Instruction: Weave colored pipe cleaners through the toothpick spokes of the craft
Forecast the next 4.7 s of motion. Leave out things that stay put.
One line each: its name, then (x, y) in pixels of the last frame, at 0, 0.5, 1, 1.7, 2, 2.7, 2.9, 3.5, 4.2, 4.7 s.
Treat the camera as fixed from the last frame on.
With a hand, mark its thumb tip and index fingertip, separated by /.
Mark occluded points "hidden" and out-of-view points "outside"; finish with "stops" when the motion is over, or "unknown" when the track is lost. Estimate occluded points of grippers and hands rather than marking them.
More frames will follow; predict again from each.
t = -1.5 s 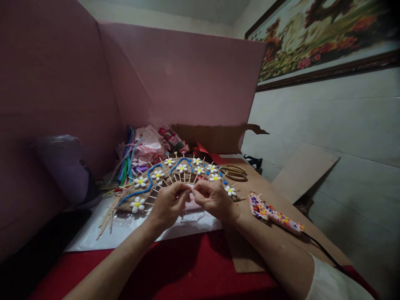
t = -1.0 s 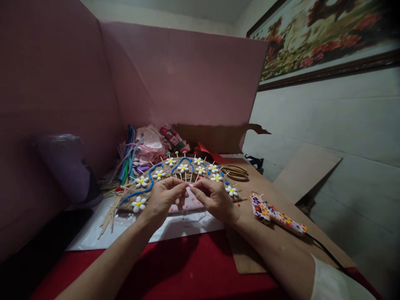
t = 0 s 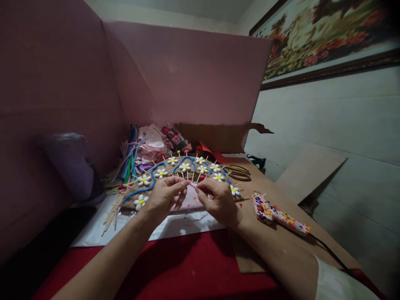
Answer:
pink pipe cleaner: (192, 183) (194, 189) (192, 188) (193, 187) (193, 193) (194, 197) (194, 198) (193, 191) (192, 194) (192, 187)
left hand: (190, 181)/(187, 185) (199, 191)/(193, 195) (195, 184)/(191, 190) (195, 186)/(194, 188) (196, 193)/(195, 198) (197, 194)/(193, 199) (196, 195)/(193, 200) (196, 189)/(192, 194) (191, 195)/(191, 202) (195, 188)/(191, 193)
right hand: (198, 189)/(195, 192) (197, 187)/(197, 190) (193, 190)/(191, 193) (193, 189)/(191, 192) (196, 194)/(193, 197) (198, 195)/(197, 200) (198, 197)/(197, 203) (196, 190)/(196, 195) (196, 198)/(196, 202) (193, 190)/(193, 196)

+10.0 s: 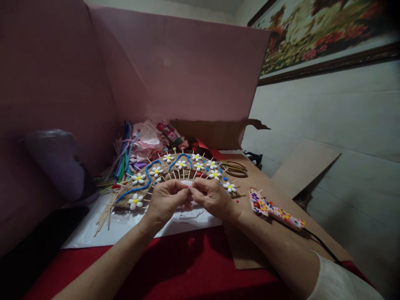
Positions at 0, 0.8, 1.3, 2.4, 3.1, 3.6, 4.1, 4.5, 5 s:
pink pipe cleaner: (190, 191) (192, 190) (191, 191) hidden (189, 186) (187, 185) (210, 188) (204, 179) (196, 164)
scissors with gold handles: (233, 168) (233, 168) (233, 168) (233, 168) (233, 168) (233, 168) (230, 164) (227, 167) (263, 154)
left hand: (195, 190)/(190, 193) (196, 191)/(193, 202) (195, 192)/(191, 206) (190, 193)/(190, 203) (190, 183)/(189, 194) (185, 179)/(186, 188) (188, 181)/(188, 192) (184, 177)/(184, 178) (178, 174)/(176, 173)
right hand: (192, 191)/(194, 199) (194, 189)/(198, 198) (193, 192)/(196, 199) (192, 193)/(196, 200) (191, 188)/(191, 195) (191, 185)/(189, 192) (237, 157)/(233, 160) (232, 171)/(230, 163) (270, 165)/(262, 152)

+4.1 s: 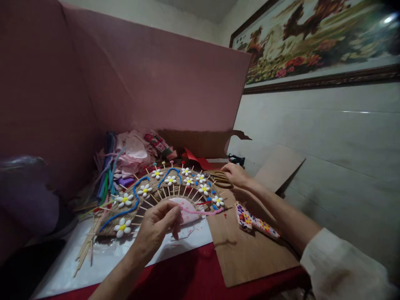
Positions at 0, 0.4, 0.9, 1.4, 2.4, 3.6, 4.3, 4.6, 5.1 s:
pink pipe cleaner: (202, 212) (197, 203) (188, 187) (187, 183) (196, 191) (194, 204) (194, 204) (192, 199) (197, 199)
scissors with gold handles: (219, 178) (215, 178) (247, 170) (227, 233) (205, 241) (223, 177) (220, 178) stops
left hand: (181, 208)/(182, 218) (178, 202)/(177, 202) (171, 200)/(169, 197) (168, 201)/(166, 199) (179, 215)/(177, 215) (185, 215)/(180, 215) stops
right hand: (225, 172)/(221, 174) (220, 183)/(218, 175) (254, 182)/(247, 168) (224, 255)/(215, 226) (196, 261)/(189, 222) (229, 182)/(226, 178) (211, 177)/(211, 180) (193, 201)/(200, 210) (210, 203)/(214, 207)

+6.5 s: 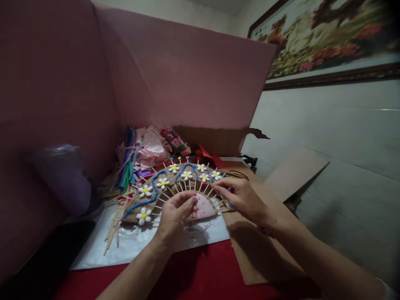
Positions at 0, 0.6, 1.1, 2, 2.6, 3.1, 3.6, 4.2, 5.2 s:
small pink pipe cleaner coil: (194, 198) (201, 204) (201, 211) (204, 215) (205, 213) (206, 212) (207, 210) stops
left hand: (198, 198)/(195, 195) (204, 203)/(204, 201) (204, 206)/(203, 217) (204, 216)/(201, 227) (208, 218)/(208, 229) (204, 221)/(206, 230) (208, 206)/(207, 206) (206, 208)/(206, 212) (209, 206)/(210, 212)
right hand: (217, 186)/(213, 192) (202, 203)/(202, 208) (206, 207)/(202, 210) (207, 217)/(208, 223) (207, 219)/(209, 226) (209, 224)/(207, 229) (208, 206)/(209, 216) (211, 204)/(211, 216) (212, 210)/(211, 208)

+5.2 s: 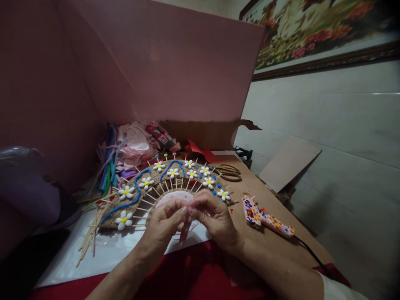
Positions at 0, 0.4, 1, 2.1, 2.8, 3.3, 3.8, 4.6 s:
flower-patterned hot glue gun: (262, 217) (262, 217) (262, 217) (262, 217) (262, 217) (257, 212) (261, 210) (233, 230)
left hand: (189, 208)/(191, 213) (191, 209)/(191, 213) (192, 210)/(190, 214) (194, 213)/(191, 218) (191, 210)/(188, 217) (192, 209)/(185, 216) (190, 208)/(183, 214) (191, 218)/(185, 224)
right hand: (192, 211)/(191, 209) (190, 215)/(191, 210) (190, 215)/(192, 211) (194, 215)/(192, 216) (195, 211)/(192, 209) (262, 211)/(254, 197) (269, 220)/(262, 205) (223, 249)/(235, 272)

